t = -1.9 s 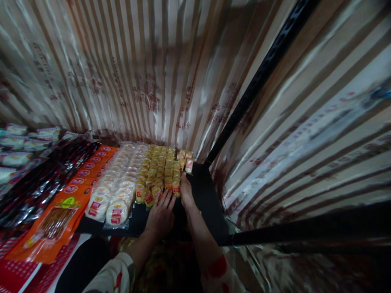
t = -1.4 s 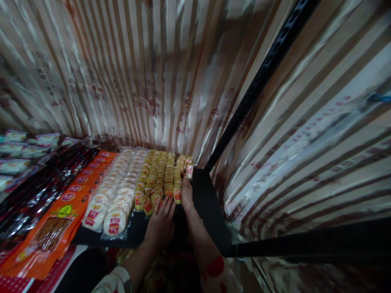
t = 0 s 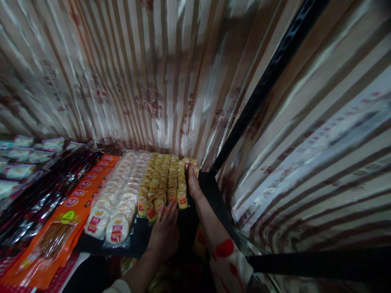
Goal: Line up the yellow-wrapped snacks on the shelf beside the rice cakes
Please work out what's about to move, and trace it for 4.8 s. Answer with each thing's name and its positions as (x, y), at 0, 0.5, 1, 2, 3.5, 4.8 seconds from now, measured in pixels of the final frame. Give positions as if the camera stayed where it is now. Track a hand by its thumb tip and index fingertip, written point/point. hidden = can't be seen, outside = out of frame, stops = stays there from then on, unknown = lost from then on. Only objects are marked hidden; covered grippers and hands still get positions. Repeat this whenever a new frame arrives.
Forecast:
left hand: (174, 227)/(178, 210) (174, 227)/(178, 210) (175, 227)/(178, 210) (177, 228)/(178, 212) (175, 228)/(178, 214) (189, 224)/(189, 211)

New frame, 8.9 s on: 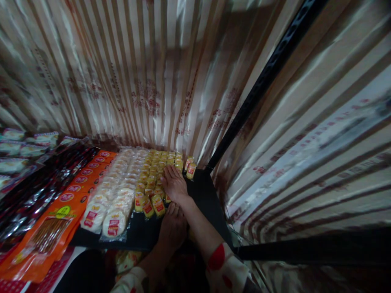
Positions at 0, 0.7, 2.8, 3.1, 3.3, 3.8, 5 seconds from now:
left hand: (184, 220)/(188, 208) (184, 218)/(184, 206) (181, 215)/(183, 202) stops

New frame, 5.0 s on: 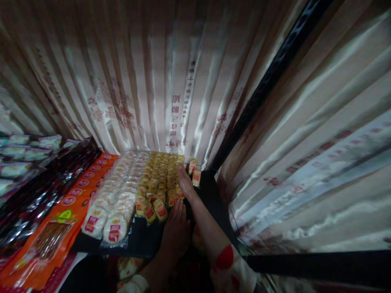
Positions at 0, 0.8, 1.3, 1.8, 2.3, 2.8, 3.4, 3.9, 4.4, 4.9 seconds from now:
yellow-wrapped snack with red label: (196, 177) (196, 174) (194, 166) (189, 164) (187, 167) (188, 167) (189, 171) stops
small bunch of yellow-wrapped snacks: (197, 236) (197, 236) (197, 236) (197, 236) (197, 236) (197, 236) (201, 228) stops
right hand: (177, 168)/(178, 164) (193, 176)/(203, 170) (191, 169)/(198, 166) (186, 166)/(192, 165) (187, 169)/(192, 165) (189, 169)/(193, 164) (197, 225)/(204, 212) (197, 228)/(204, 217) stops

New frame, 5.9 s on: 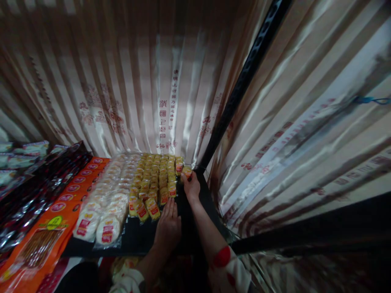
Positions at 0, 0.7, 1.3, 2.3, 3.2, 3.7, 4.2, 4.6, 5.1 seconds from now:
small bunch of yellow-wrapped snacks: (186, 173) (180, 170) (179, 169) (179, 171) (177, 164) (177, 168) (178, 173) stops
right hand: (183, 174)/(188, 171) (181, 176)/(183, 169) (179, 174)/(181, 173) (182, 173)/(183, 170) (180, 163)/(179, 158) unknown

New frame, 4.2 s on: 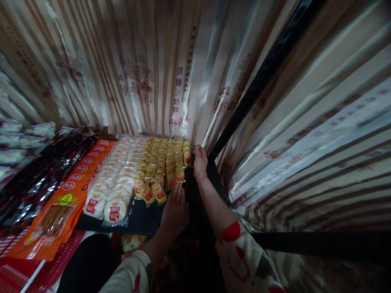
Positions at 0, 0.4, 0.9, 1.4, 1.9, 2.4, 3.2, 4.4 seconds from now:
left hand: (185, 203)/(184, 190) (185, 205)/(185, 190) (185, 204)/(184, 189) (183, 207)/(186, 196) (180, 206)/(178, 191) (180, 206)/(179, 192) (181, 206)/(182, 192) (164, 251)/(172, 251)
right hand: (197, 149)/(197, 146) (187, 178)/(187, 173) (181, 179)/(181, 178) (181, 179)/(183, 180) (181, 179)/(182, 181) (180, 178)/(182, 180) (181, 179)/(181, 177) (173, 187)/(171, 188)

